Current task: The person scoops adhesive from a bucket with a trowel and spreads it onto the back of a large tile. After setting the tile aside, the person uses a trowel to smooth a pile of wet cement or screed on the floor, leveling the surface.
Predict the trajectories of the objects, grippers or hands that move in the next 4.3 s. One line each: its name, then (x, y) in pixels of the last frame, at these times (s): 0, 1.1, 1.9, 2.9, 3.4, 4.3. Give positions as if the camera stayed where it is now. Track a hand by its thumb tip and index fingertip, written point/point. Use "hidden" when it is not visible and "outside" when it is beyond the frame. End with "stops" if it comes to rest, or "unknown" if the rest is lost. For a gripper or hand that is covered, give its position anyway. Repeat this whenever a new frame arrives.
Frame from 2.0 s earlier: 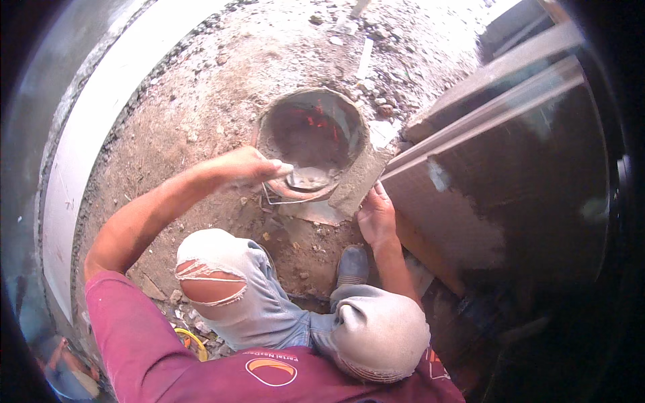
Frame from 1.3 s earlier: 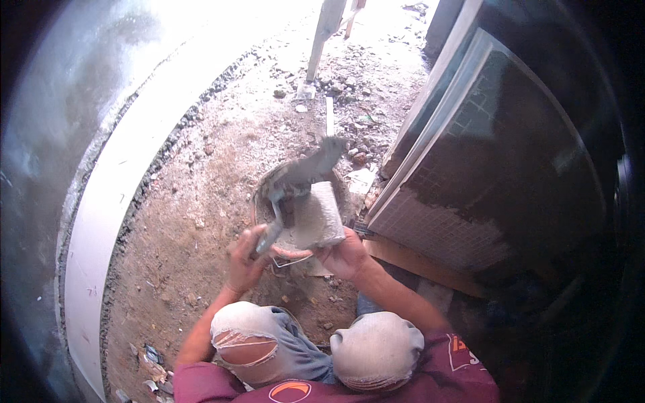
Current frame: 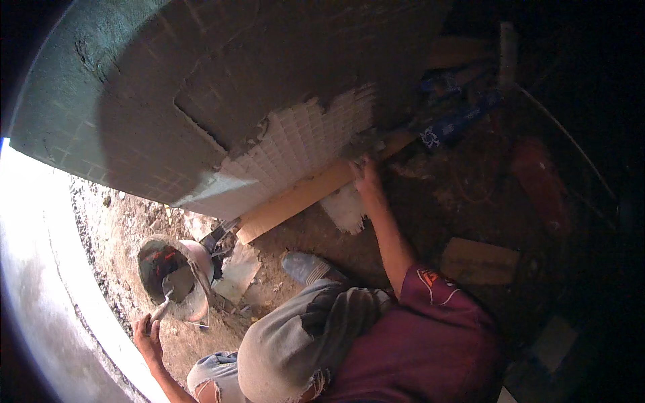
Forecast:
rectangular plastering float: (363, 146) (367, 127) (340, 32) (409, 19) (204, 183) (177, 168)
left hand: (155, 324)/(147, 316) (154, 311)/(145, 300) (149, 298)/(139, 288) (156, 309)/(146, 300) (156, 304)/(143, 295) (157, 303)/(145, 295)
right hand: (351, 163)/(366, 151) (368, 136)/(370, 128) (339, 35)/(340, 27) (408, 31)/(411, 19) (214, 198)/(212, 179) (197, 172)/(185, 167)

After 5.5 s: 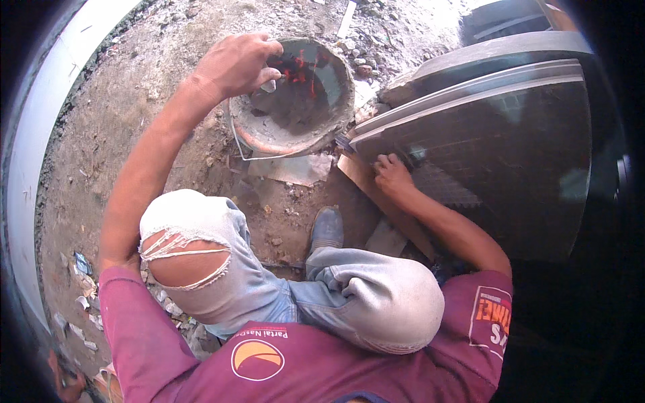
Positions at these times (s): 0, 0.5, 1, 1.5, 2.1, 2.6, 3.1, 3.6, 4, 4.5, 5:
pointed trowel with grey mortar-caked handle: (268, 87) (272, 85) (274, 84) (276, 84) (275, 83) (275, 96) (278, 113) (289, 68) (262, 94) (248, 90) (267, 91)
rectangular plastering float: (395, 161) (377, 148) (393, 152) (410, 152) (401, 171) (400, 192) (361, 139) (350, 100) (425, 145) (393, 210) (456, 209)
left hand: (275, 72)/(277, 50) (282, 67)/(285, 48) (287, 65)/(291, 46) (293, 65)/(291, 46) (278, 71)/(279, 53) (250, 108)/(242, 95) (242, 111)/(237, 97) (242, 131)/(239, 93) (212, 129)/(214, 104) (192, 100)/(208, 75) (229, 85)/(246, 61)
right hand: (381, 182)/(381, 178) (366, 166)/(363, 157) (381, 168)/(375, 155) (400, 173)/(395, 165) (388, 189)/(389, 189) (404, 202)/(408, 188) (369, 144)/(357, 128) (366, 109)/(348, 91) (427, 173)/(423, 150) (393, 212)/(391, 208) (452, 210)/(453, 207)

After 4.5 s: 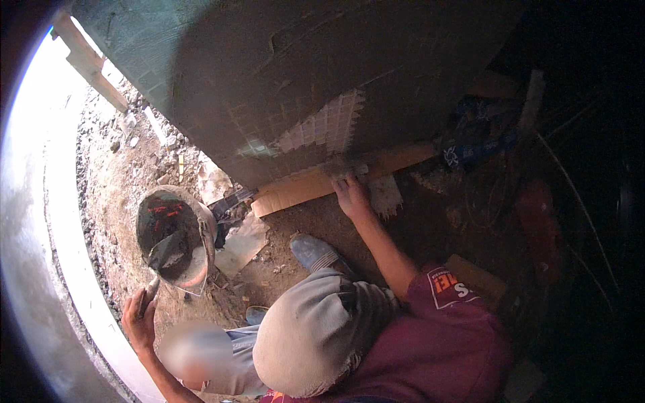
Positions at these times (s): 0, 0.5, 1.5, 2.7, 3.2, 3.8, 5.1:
pointed trowel with grey mortar-caked handle: (161, 266) (166, 254) (168, 255) (167, 251) (165, 247) (166, 242) (169, 250)
rectangular plastering float: (347, 168) (365, 117) (283, 67) (310, 127) (296, 156) (261, 156) (374, 141)
left hand: (151, 306)/(140, 291) (151, 281)/(140, 263) (154, 268)/(143, 251) (154, 263)/(141, 248) (156, 254)/(142, 238) (156, 250)/(145, 235) (157, 262)/(145, 250)
right hand: (346, 173)/(346, 166) (356, 129)/(365, 115) (282, 100)/(291, 73) (298, 145)/(311, 135) (311, 149)/(322, 138) (263, 167)/(265, 153) (378, 140)/(376, 137)

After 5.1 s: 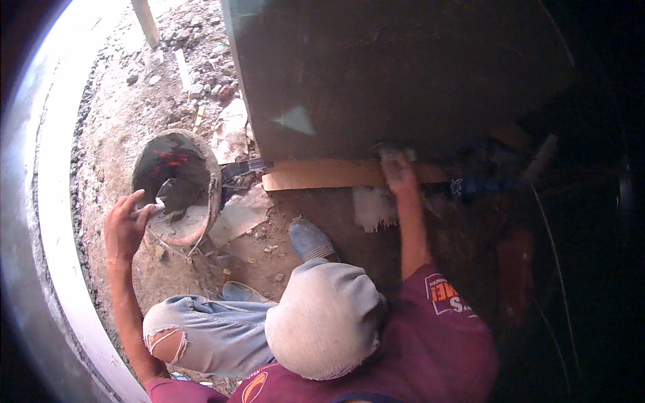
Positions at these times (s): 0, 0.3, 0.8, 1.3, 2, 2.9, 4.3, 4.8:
pointed trowel with grey mortar-caked handle: (166, 199) (163, 200) (160, 204) (148, 212) hidden hidden hidden hidden
rectangular plastering float: (395, 152) (366, 147) (308, 152) (201, 180) hidden hidden hidden hidden
left hand: (150, 209)/(140, 193) (151, 206)/(140, 190) (151, 212)/(140, 198) (140, 207)/(133, 195) (183, 399)/(173, 386) outside outside outside
right hand: (400, 152)/(397, 149) (365, 155)/(370, 141) (306, 158)/(312, 152) (200, 181)/(205, 162) (268, 199)/(298, 216) (76, 335)/(75, 332) unknown

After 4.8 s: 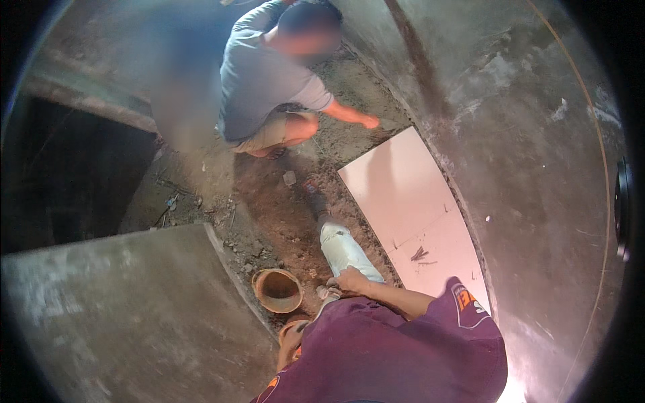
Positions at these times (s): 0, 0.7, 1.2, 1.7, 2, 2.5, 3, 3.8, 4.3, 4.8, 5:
pointed trowel with yellow wooden handle: hidden (330, 115) (330, 115) (330, 124) (332, 128) (323, 100) (312, 78) (331, 86) (353, 94) (344, 71) (355, 83)
left hand: (309, 327)/(308, 321) (230, 237)/(231, 233) (200, 192)/(202, 194) (229, 155)/(221, 163) (284, 110)/(287, 112) (282, 116)/(293, 110) (283, 104)/(294, 100) (280, 109)/(293, 106) (278, 113)/(290, 113) stops
right hand: (331, 290)/(330, 285) (277, 218)/(281, 219) (229, 215)/(238, 222) (317, 145)/(322, 151) (320, 142)/(327, 147) (321, 108)/(323, 109) (308, 81)/(312, 83) (328, 87)/(330, 89) (351, 98)/(351, 101) (341, 73)/(343, 75) (353, 86)/(354, 89)

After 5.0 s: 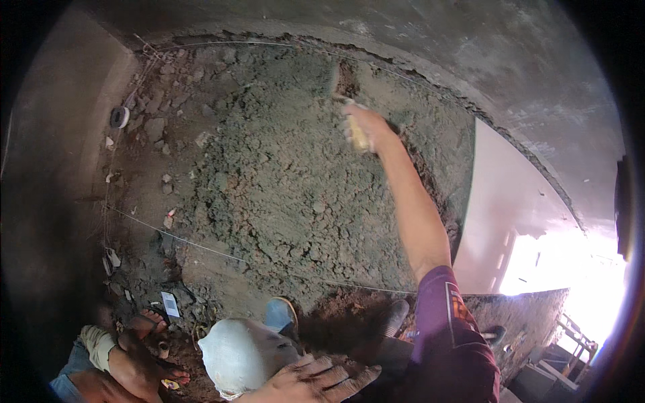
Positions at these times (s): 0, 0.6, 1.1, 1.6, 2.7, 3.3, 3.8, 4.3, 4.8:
pointed trowel with yellow wooden handle: (342, 101) (349, 93) (437, 132) (435, 147) (403, 165) (403, 165) (403, 165) (403, 163) (447, 171)
small grey stone chunk: hidden hidden hidden hidden (450, 117) (449, 102) (451, 289) hidden hidden
left hand: outside/(362, 376) outside/(360, 377) outside/(351, 380) (333, 402)/(344, 376) (343, 379)/(358, 355) (345, 370)/(364, 344) (325, 396)/(350, 376) outside/(346, 386) outside/(336, 377)
right hand: (344, 109)/(347, 113) (353, 104)/(355, 108) (438, 140)/(434, 144) (433, 154)/(432, 156) (446, 121)/(447, 121) (440, 107)/(446, 105) (453, 291)/(448, 287) (416, 202)/(425, 185) (452, 195)/(458, 180)

